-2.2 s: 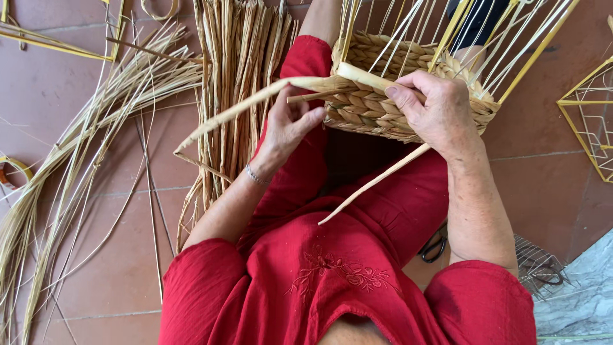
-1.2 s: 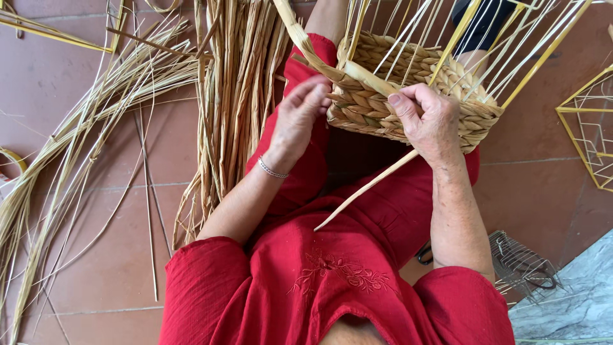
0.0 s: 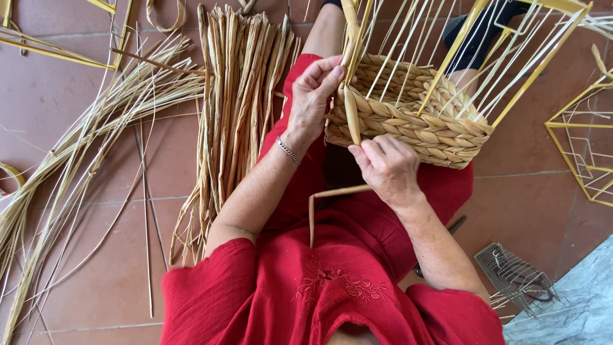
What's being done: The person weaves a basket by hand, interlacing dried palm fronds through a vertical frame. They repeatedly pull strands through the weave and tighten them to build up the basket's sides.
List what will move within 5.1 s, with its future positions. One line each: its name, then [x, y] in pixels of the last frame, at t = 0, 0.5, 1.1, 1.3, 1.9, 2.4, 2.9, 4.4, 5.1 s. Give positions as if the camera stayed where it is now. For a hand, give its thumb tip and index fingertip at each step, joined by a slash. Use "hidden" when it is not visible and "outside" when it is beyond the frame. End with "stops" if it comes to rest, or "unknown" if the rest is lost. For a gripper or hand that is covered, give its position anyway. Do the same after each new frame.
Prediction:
woven basket on yellow frame: [408, 107] [410, 107] [410, 108] [408, 108] [410, 101] [421, 109] [421, 115] [423, 108] [426, 110]
dried palm frond strand: [354, 189] [401, 178] [402, 178] [401, 177] [412, 180] [396, 188] stops
dried palm frond strand: [351, 29] [355, 26] [363, 35] [380, 45] [492, 144] [491, 151] [446, 123] [436, 149] [415, 136]
left hand: [338, 70]/[341, 60] [339, 74]/[347, 61] [355, 79]/[361, 81] [350, 77]/[355, 67] [357, 72]/[344, 39] [382, 107]/[391, 87] [386, 106]/[396, 90] [397, 103]/[399, 99] [398, 106]/[398, 101]
right hand: [353, 143]/[366, 144] [366, 76]/[363, 60] [370, 59]/[379, 39] [376, 78]/[384, 55] [514, 151]/[503, 146] [520, 171]/[506, 165] [443, 122]/[454, 113] [421, 136]/[422, 135] [398, 138]/[409, 129]

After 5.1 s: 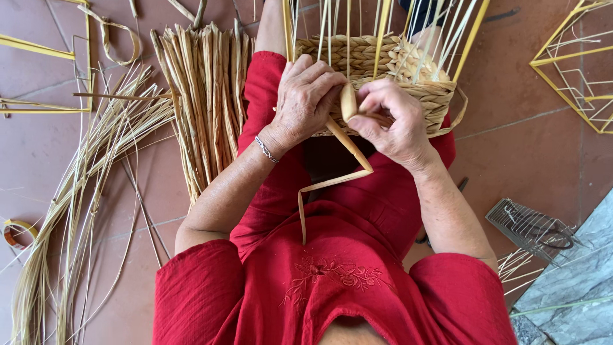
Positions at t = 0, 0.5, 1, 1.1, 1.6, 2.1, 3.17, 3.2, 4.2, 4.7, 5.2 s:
dried palm frond strand: [367, 170] [343, 172] [353, 164] [355, 163] [367, 170] [388, 163] [396, 149] [400, 154] [414, 160] [482, 181] [364, 119]
dried palm frond strand: [369, 113] [337, 100] [395, 84] [400, 84] [399, 111] [457, 131] [458, 130] [459, 131] [520, 130] [450, 95] [452, 137]
left hand: [343, 87]/[341, 82] [342, 89]/[338, 74] [332, 86]/[336, 74] [334, 85]/[338, 75] [295, 54]/[298, 50] [301, 75]/[309, 59] [308, 78]/[304, 73] [308, 73]/[304, 68] [347, 104]/[335, 88] [324, 102]/[323, 96] [332, 64]/[331, 58]
right hand: [352, 119]/[362, 107] [338, 108]/[343, 80] [349, 90]/[344, 84] [346, 88]/[343, 82] [398, 114]/[412, 115] [373, 110]/[375, 97] [352, 86]/[374, 86] [354, 91]/[375, 91] [394, 91]/[402, 88] [342, 76]/[361, 74] [354, 128]/[372, 108]

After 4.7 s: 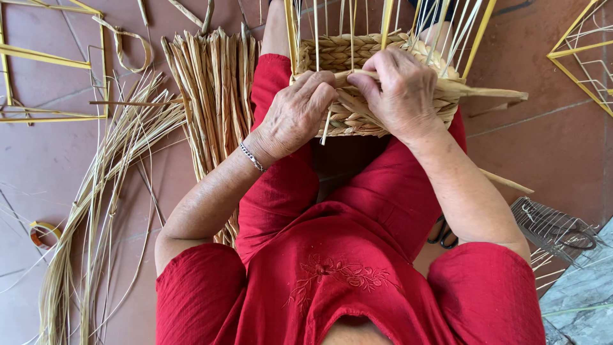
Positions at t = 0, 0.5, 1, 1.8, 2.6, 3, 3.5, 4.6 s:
dried palm frond strand: [493, 177] [370, 117] [526, 104] [495, 90] [413, 112] [436, 93] [512, 143] [427, 120]
dried palm frond strand: [460, 90] [461, 133] [518, 115] [502, 133] [506, 133] [461, 74] [387, 16] [430, 50]
left hand: [330, 100]/[328, 94] [339, 63]/[338, 57] [352, 113]/[357, 87] [346, 97]/[349, 85] [356, 74]/[362, 32] [369, 87]/[368, 79] [370, 65]/[372, 64] [300, 60]/[288, 72]
right hand: [348, 74]/[368, 72] [361, 126]/[379, 106] [410, 76]/[418, 82] [379, 85]/[404, 79] [413, 116]/[419, 104] [465, 89]/[468, 84] [392, 51]/[382, 34] [469, 62]/[452, 77]

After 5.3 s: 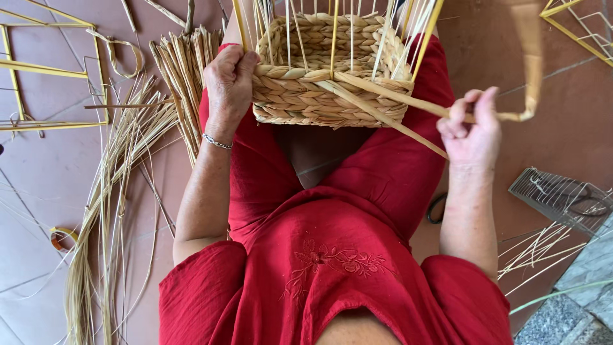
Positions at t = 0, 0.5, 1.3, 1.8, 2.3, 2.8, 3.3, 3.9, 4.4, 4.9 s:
woven basket on yellow frame: [333, 71] [334, 75] [340, 77] [339, 75] [296, 85] [328, 89] [341, 89] [352, 77] [359, 77] [352, 75]
dried palm frond strand: [393, 124] [417, 127] [430, 85] [481, 99] [346, 91] [384, 92] [418, 96] [464, 89] [489, 95] [502, 90]
dried palm frond strand: [450, 113] [466, 111] [456, 150] [389, 113] [340, 127] [340, 127] [340, 127] [451, 124] [493, 109] hidden
dried palm frond strand: hidden hidden hidden hidden hidden [166, 118] [280, 137] [567, 132] [509, 110] [503, 110]
left hand: [253, 51]/[248, 64] [344, 62]/[341, 63] [366, 101]/[365, 87] [345, 107]/[350, 95] [287, 80]/[270, 50] [181, 117]/[179, 121] [259, 163]/[258, 158] [370, 91]/[370, 62] [369, 113]/[373, 100] [369, 73]/[371, 59]
right hand: [499, 90]/[473, 105] [415, 131]/[422, 128] [448, 80]/[445, 85] [377, 85]/[404, 74] [405, 101]/[414, 96] [424, 102]/[424, 101] [328, 132]/[312, 106] [593, 135]/[607, 127] [389, 94]/[411, 93] [401, 100]/[420, 95]

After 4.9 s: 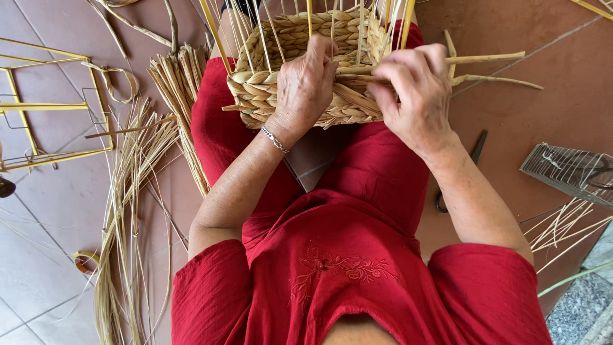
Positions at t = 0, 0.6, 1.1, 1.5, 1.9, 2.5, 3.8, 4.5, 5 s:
dried palm frond strand: [469, 79] [520, 72] [403, 62] [482, 76] [424, 72] hidden [419, 79] [379, 18] [404, 66]
left hand: [332, 63]/[329, 49] [336, 71]/[358, 58] [353, 77]/[357, 51] [350, 82]/[349, 77] [336, 54]/[354, 38] [370, 109]/[368, 85] [362, 58]/[355, 17] [373, 59]/[364, 43] [365, 71]/[385, 48]
right hand: [365, 86]/[381, 78] [402, 58]/[416, 59] [411, 63]/[423, 59] [374, 76]/[399, 73] [393, 116]/[419, 97] [408, 57]/[417, 49] [411, 123]/[435, 116] [401, 60]/[398, 53] [416, 27]/[409, 42]

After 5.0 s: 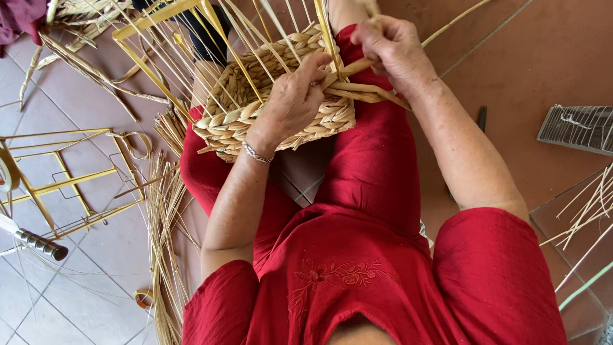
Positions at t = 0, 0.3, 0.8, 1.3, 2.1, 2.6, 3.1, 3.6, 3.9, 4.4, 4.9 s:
woven basket on yellow frame: [276, 94] [273, 93] [275, 93] [277, 94] [270, 98] [299, 84] [289, 81] [283, 78] [280, 78] [277, 81] [278, 72]
dried palm frond strand: [359, 65] [381, 53] [388, 48] [363, 67] [373, 73] hidden hidden hidden hidden hidden hidden
left hand: [320, 82]/[330, 55] [331, 101]/[328, 72] [330, 89]/[331, 69] [325, 91]/[331, 70] [334, 65]/[318, 87] [213, 82]/[216, 95] [224, 97]/[207, 90] [232, 95]/[227, 85] [233, 93]/[230, 84] [247, 108]/[245, 104] [236, 105]/[222, 104]
right hand: [357, 26]/[357, 41] [423, 20]/[387, 39] [347, 103]/[347, 119] [368, 58]/[373, 54] [375, 61]/[375, 66] [369, 24]/[373, 27] [359, 21]/[365, 6] [279, 87]/[279, 80] [282, 96]/[287, 86] [248, 71]/[259, 65] [267, 86]/[276, 70]

